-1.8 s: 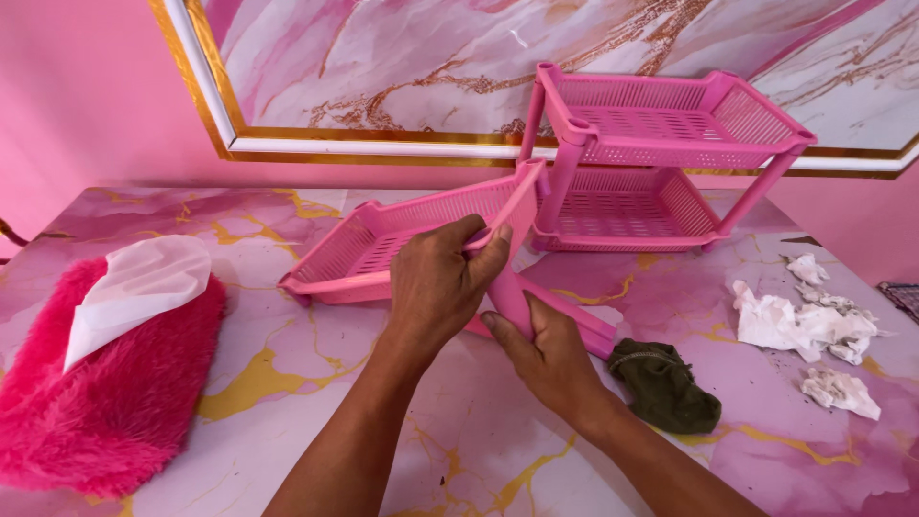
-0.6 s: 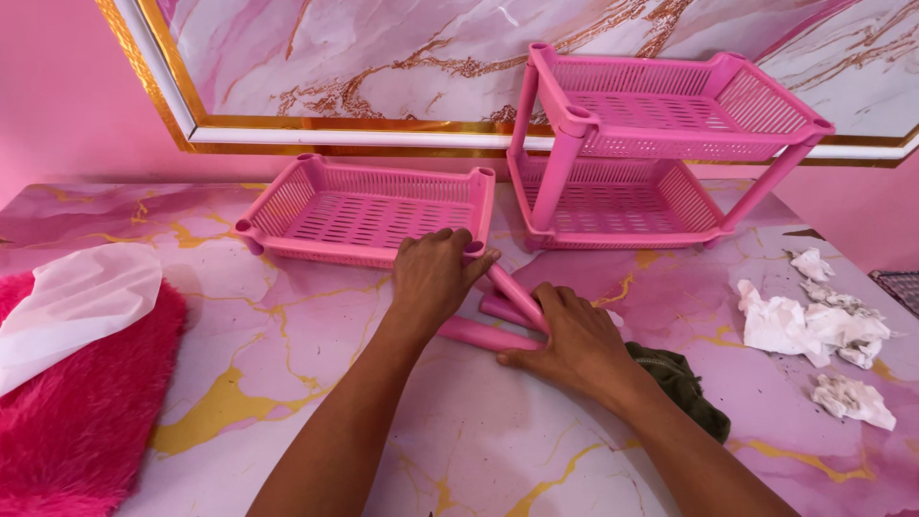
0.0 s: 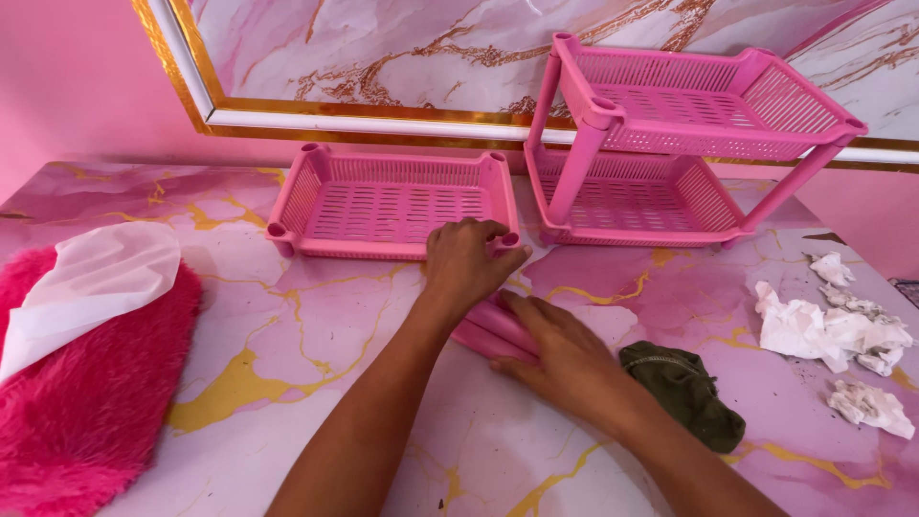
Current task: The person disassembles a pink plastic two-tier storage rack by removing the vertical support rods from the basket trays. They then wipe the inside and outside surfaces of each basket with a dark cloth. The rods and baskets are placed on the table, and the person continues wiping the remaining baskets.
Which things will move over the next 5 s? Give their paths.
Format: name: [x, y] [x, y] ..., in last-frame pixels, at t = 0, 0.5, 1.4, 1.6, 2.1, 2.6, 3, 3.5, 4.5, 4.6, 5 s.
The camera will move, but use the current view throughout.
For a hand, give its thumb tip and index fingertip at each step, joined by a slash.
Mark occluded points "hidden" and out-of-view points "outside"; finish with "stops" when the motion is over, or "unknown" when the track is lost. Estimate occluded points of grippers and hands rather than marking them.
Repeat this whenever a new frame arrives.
pink plastic basket tray: [395, 205] [353, 191] stops
pink plastic basket tray: [696, 98] [696, 98] [696, 98] [696, 98] [696, 98] [692, 95] [659, 128] [677, 150] [681, 112] [669, 106] [658, 99]
pink plastic basket tray: [636, 200] [636, 200] [636, 200] [636, 200] [636, 200] [628, 203] [598, 245] [606, 275] [600, 253] [588, 252] [587, 249]
pink plastic rod: [505, 312] [423, 312] [332, 329] [339, 319] stops
pink plastic rod: [485, 343] [371, 360] [237, 384] [244, 383] stops
pink plastic rod: [491, 326] [398, 337] [280, 408] [284, 406] [278, 384] stops
pink plastic rod: [500, 317] [407, 319] [307, 383] [314, 382] [310, 362] stops
pink plastic rod: [573, 172] [573, 172] [573, 172] [573, 172] [573, 172] [577, 190] [586, 256] [540, 269] [550, 249] [555, 248] [637, 241]
pink plastic rod: [544, 98] [544, 98] [544, 98] [544, 98] [544, 98] [533, 101] [489, 156] [471, 162] [464, 139] [459, 141] [510, 174]
pink plastic rod: [788, 185] [788, 185] [788, 185] [788, 185] [788, 185] [789, 181] [764, 197] [807, 248] [800, 219] [783, 213] hidden
left hand: [525, 252]/[508, 239] [520, 358]/[501, 302] [361, 395]/[378, 352] [377, 380]/[386, 345] [505, 297]/[490, 225] [463, 279]/[427, 209] [532, 273]/[514, 231] [545, 259]/[538, 261] [554, 248]/[552, 238] [558, 253]/[559, 250] [490, 232]/[483, 215]
right hand: [500, 368]/[507, 292] [487, 373]/[478, 329] [467, 277]/[469, 233] [528, 283]/[532, 244] [557, 228]/[574, 189] [555, 231]/[560, 220] [557, 306]/[558, 292] [589, 276]/[614, 241] [534, 190]/[559, 163] [547, 190]/[566, 159] [679, 188]/[652, 162]

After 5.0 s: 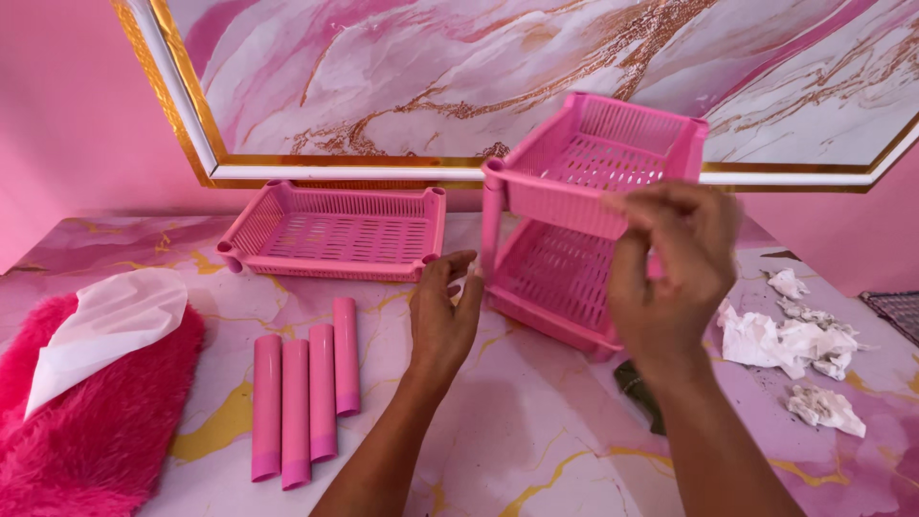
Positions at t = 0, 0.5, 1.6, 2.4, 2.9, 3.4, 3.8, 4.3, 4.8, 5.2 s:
pink plastic basket tray: [600, 165] [602, 178] [572, 202] [563, 174] [554, 191] [573, 185] [571, 172] [566, 175] [579, 179] [572, 181]
pink plastic basket tray: [560, 283] [574, 289] [530, 285] [529, 275] [515, 276] [522, 277] [524, 270] [525, 272] [548, 285] [549, 287]
pink plastic rod: [578, 281] [671, 269] [671, 269] [671, 269] [671, 269] [671, 269] [671, 269] hidden hidden hidden
pink plastic rod: [491, 223] [506, 251] [525, 324] [549, 347] [544, 316] [581, 318] [615, 307] [636, 306] [693, 280] [687, 255]
pink plastic rod: hidden hidden [450, 189] [418, 165] [427, 190] [433, 190] [428, 186] [416, 201] [442, 267] [462, 296]
left hand: [479, 270]/[472, 255] [508, 274]/[492, 244] [556, 323]/[548, 286] [577, 354]/[555, 338] [571, 332]/[554, 311] [584, 378]/[553, 339] [571, 382]/[572, 332] [517, 376]/[519, 353] [460, 328]/[422, 290] [483, 345]/[459, 310]
right hand: [629, 231]/[604, 211] [521, 305]/[508, 299] [505, 268]/[527, 258] [574, 207]/[582, 204] [553, 268]/[571, 248] [568, 306]/[583, 297] [642, 273]/[671, 295] [513, 322]/[504, 302] [571, 338]/[557, 322] [440, 305]/[439, 281]

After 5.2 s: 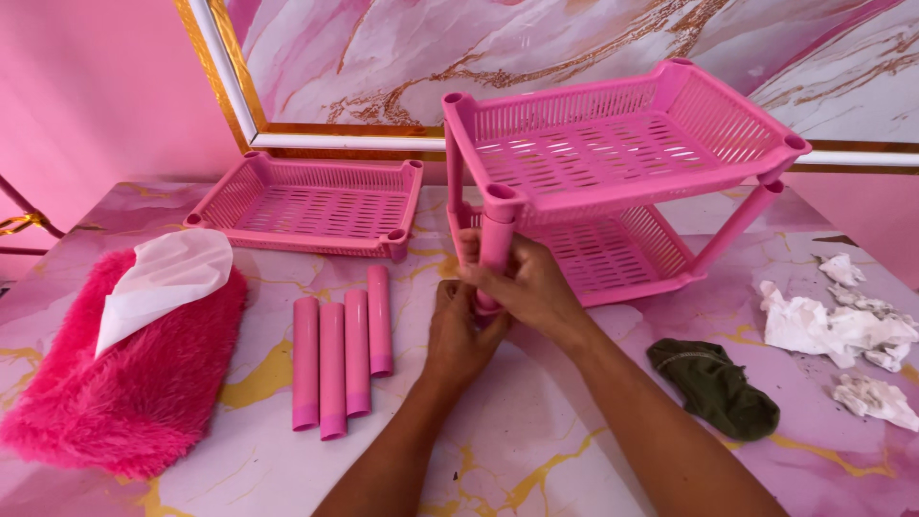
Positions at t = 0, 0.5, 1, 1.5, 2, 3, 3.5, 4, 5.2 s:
pink plastic basket tray: [615, 144] [603, 136] [610, 135] [604, 141] [594, 144] [573, 138] [582, 141] [592, 142] [565, 153]
pink plastic basket tray: [582, 258] [579, 256] [576, 258] [586, 262] [586, 262] [586, 262] [586, 262] [576, 278] [542, 264]
pink plastic rod: [735, 227] [727, 204] [727, 209] [724, 199] [724, 199] hidden hidden hidden hidden
pink plastic rod: [454, 172] [444, 180] [451, 176] [439, 179] [439, 179] [439, 179] [464, 237] [505, 253] [517, 266]
pink plastic rod: [492, 261] [496, 266] [524, 268] [538, 288] [536, 295] [449, 338] [454, 386] stops
left hand: [509, 315]/[487, 280] [526, 320]/[498, 298] [531, 334]/[513, 295] [480, 256]/[471, 224] [559, 214]/[514, 174] [623, 259]/[600, 172] [469, 186]/[440, 155] [537, 249]/[509, 215] [543, 266]/[512, 239]
right hand: [469, 271]/[469, 248] [459, 228]/[472, 256] [489, 228]/[507, 256] [501, 255]/[514, 282] [512, 265]/[514, 289] [450, 361]/[453, 304] [490, 269]/[486, 256] [503, 231]/[527, 186] [494, 239]/[526, 228]

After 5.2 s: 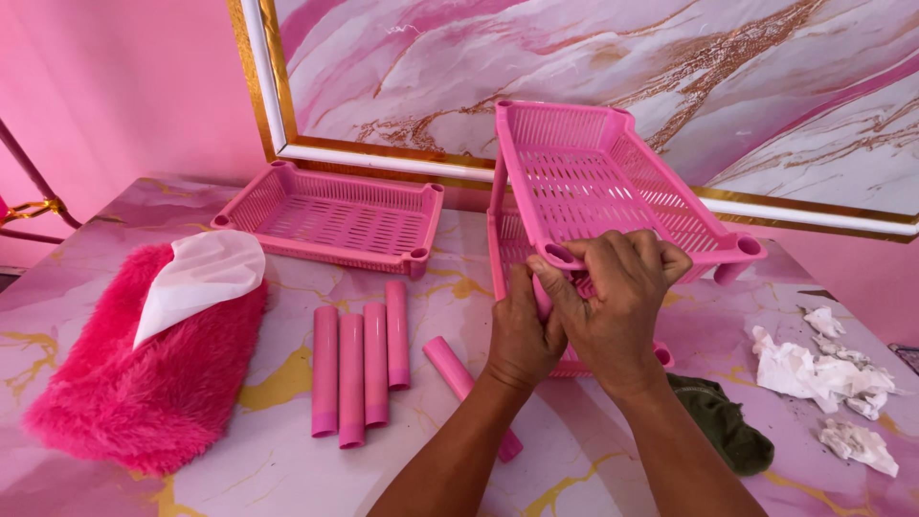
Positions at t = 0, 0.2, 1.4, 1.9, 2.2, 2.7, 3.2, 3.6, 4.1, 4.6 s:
pink plastic basket tray: [603, 194] [602, 191] [634, 184] [543, 235] [540, 240] [535, 245] [544, 244] [517, 239] [533, 236] [568, 236]
pink plastic basket tray: [567, 294] [568, 293] [640, 306] [693, 297] [679, 306] [677, 313] [686, 318] [739, 345] [701, 321] [753, 324]
pink plastic rod: [498, 184] [498, 184] hidden [588, 260] [601, 273] [601, 283] [610, 288] [615, 296] [608, 273] [647, 257]
pink plastic rod: hidden hidden hidden [638, 164] [659, 180] [667, 194] [675, 196] [681, 201] [660, 183] [742, 183]
pink plastic rod: [541, 294] [545, 293] [575, 312] [544, 346] [524, 355] [519, 363] [525, 365] [550, 385] [538, 386] [586, 346]
left hand: [565, 296]/[537, 268] [568, 293]/[542, 269] [605, 266]/[569, 228] [490, 264]/[498, 283] [473, 271]/[482, 291] [468, 273]/[482, 295] [474, 276]/[485, 296] [423, 263]/[445, 288] [451, 269]/[455, 263] [498, 276]/[482, 255]
right hand: [530, 267]/[560, 259] [534, 263]/[561, 246] [554, 314]/[559, 288] [505, 349]/[530, 338] [490, 359]/[520, 349] [488, 361]/[514, 354] [493, 368]/[521, 360] [519, 385]/[551, 377] [508, 390]/[532, 379] [556, 343]/[580, 340]

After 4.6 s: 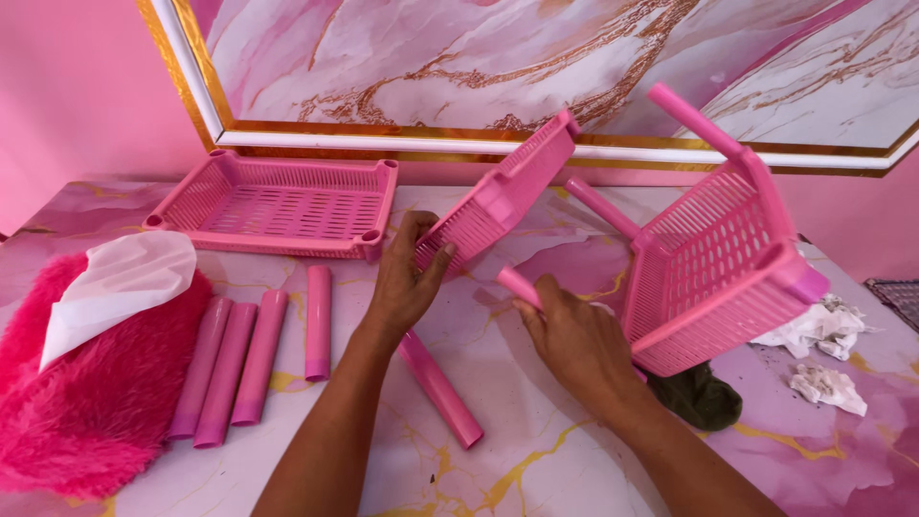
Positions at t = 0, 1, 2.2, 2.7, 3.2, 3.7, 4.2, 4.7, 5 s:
pink plastic basket tray: [500, 194] [503, 227] [496, 215] [474, 205] stops
pink plastic basket tray: [711, 269] [826, 270] [820, 296] [519, 309] [486, 273] [519, 264] [513, 268] [506, 277] [527, 282]
pink plastic rod: [603, 210] [639, 245] [583, 232] [334, 218] [353, 162] [389, 154] [378, 158] [367, 179] [388, 222]
pink plastic rod: [695, 121] [730, 139] [714, 137] [421, 142] [464, 123] [512, 114] [491, 101] [462, 109] [443, 126]
pink plastic rod: [549, 307] [631, 285] [787, 292] [727, 323] [591, 365] [568, 389] [370, 370] [348, 416] [348, 416]
left hand: [454, 245]/[437, 224] [481, 314]/[484, 263] [486, 292]/[462, 233] [417, 285]/[331, 231] [561, 401]/[539, 359] [554, 405]/[547, 374] [554, 392]/[541, 369] [560, 426]/[557, 375] [453, 346]/[447, 315]
right hand: [519, 307]/[544, 302] [589, 292]/[624, 293] [740, 310]/[755, 305] [667, 293]/[662, 310] [549, 335]/[560, 353] [519, 346]/[546, 375] [378, 347]/[375, 298] [426, 302]/[427, 248] [475, 322]/[456, 296]

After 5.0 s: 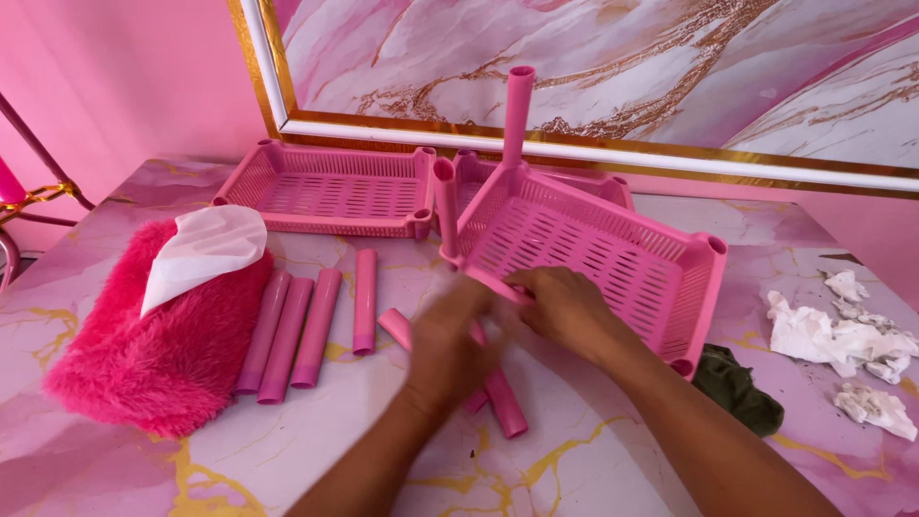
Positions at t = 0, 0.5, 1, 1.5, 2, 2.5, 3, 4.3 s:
pink plastic basket tray: [589, 266] [628, 291] [634, 308] [615, 291] [604, 289] [604, 289] [604, 289] [582, 329]
pink plastic rod: [447, 208] [499, 276] [518, 260] [510, 273] [494, 285] [411, 314] [434, 370] [434, 370]
pink plastic rod: [517, 116] [529, 153] [535, 169] [515, 163] [500, 162] [500, 162] [487, 175] [452, 242]
pink plastic rod: [424, 352] [424, 352] [424, 352] [424, 352] [427, 368] [362, 392] [365, 355] [365, 355]
pink plastic rod: [497, 385] [497, 385] [497, 385] [497, 385] [466, 380] [388, 348] [382, 301] [382, 301]
left hand: [505, 326]/[502, 296] [498, 318]/[489, 296] [503, 331]/[493, 313] [507, 328]/[496, 313] [487, 356]/[472, 258] [389, 308]/[397, 254] [453, 323]/[456, 292] [464, 306]/[450, 311]
right hand: [524, 307]/[507, 282] [476, 314]/[475, 269] [488, 245]/[489, 281] [483, 248]/[488, 284] [476, 281]/[467, 234] [406, 343]/[427, 270] [494, 198]/[516, 167] [429, 233]/[442, 252]

